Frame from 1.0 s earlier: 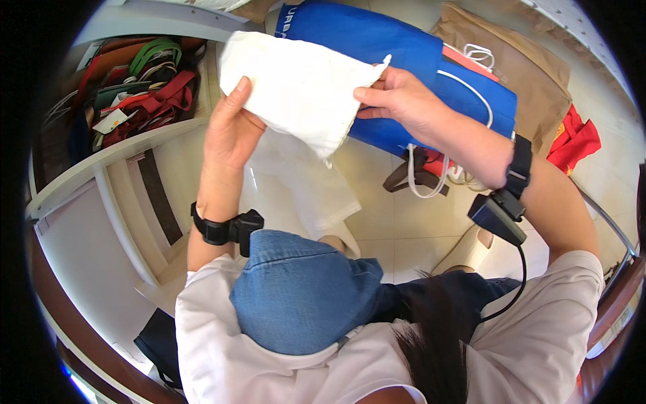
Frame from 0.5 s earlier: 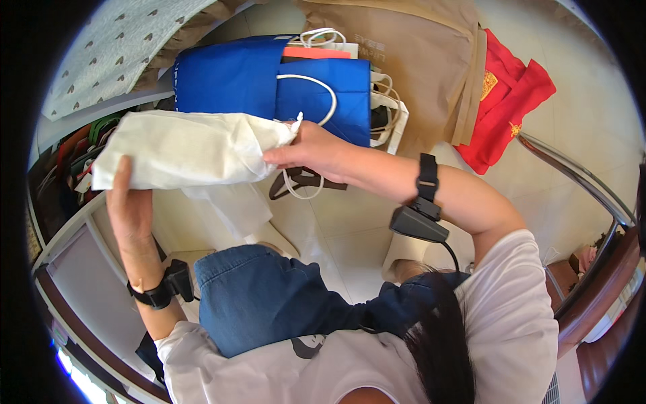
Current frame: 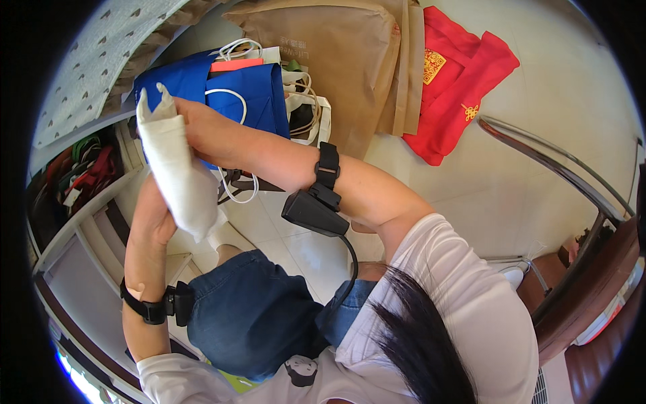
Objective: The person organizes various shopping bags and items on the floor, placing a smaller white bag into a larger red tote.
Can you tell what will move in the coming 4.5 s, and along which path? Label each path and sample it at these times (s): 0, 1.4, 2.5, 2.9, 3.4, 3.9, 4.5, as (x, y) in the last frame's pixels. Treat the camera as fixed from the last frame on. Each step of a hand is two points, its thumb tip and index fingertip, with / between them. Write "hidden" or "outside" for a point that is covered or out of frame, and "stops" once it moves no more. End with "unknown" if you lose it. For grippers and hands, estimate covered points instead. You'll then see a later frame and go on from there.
white cloth drawstring bag: (177, 170) (624, 176) (257, 118) (205, 159) (216, 141) (287, 110) (297, 171)
red tote bag with yellow print: (454, 86) (619, 191) (126, 193) (126, 193) (126, 193) (165, 159) (161, 187)
left hand: (172, 157)/(190, 151) (207, 170)/(221, 160) (211, 154)/(207, 125) (174, 147)/(187, 142) (175, 146)/(189, 132) (221, 134)/(212, 126) (223, 141)/(216, 138)

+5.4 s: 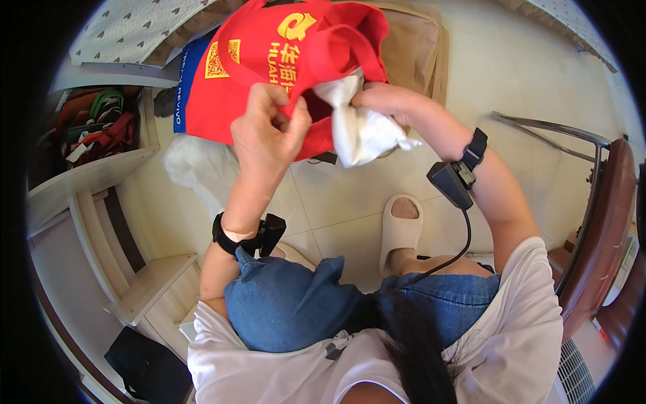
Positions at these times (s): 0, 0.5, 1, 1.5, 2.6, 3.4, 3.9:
white cloth drawstring bag: (359, 126) (331, 109) (273, 80) (250, 23) hidden hidden hidden
red tote bag with yellow print: (283, 71) (262, 79) (195, 107) (197, 55) (200, 113) (240, 111) (238, 87)
left hand: (302, 100)/(283, 104) (329, 127)/(318, 124) (207, 88)/(188, 84) (158, 115)/(90, 98) (195, 118)/(203, 110) (235, 141)/(190, 109) (242, 93)/(242, 89)
right hand: (347, 103)/(341, 105) (309, 62)/(300, 64) (413, 65)/(400, 39) outside (313, 74)/(288, 70) (301, 62)/(301, 60) (319, 16)/(323, 2)

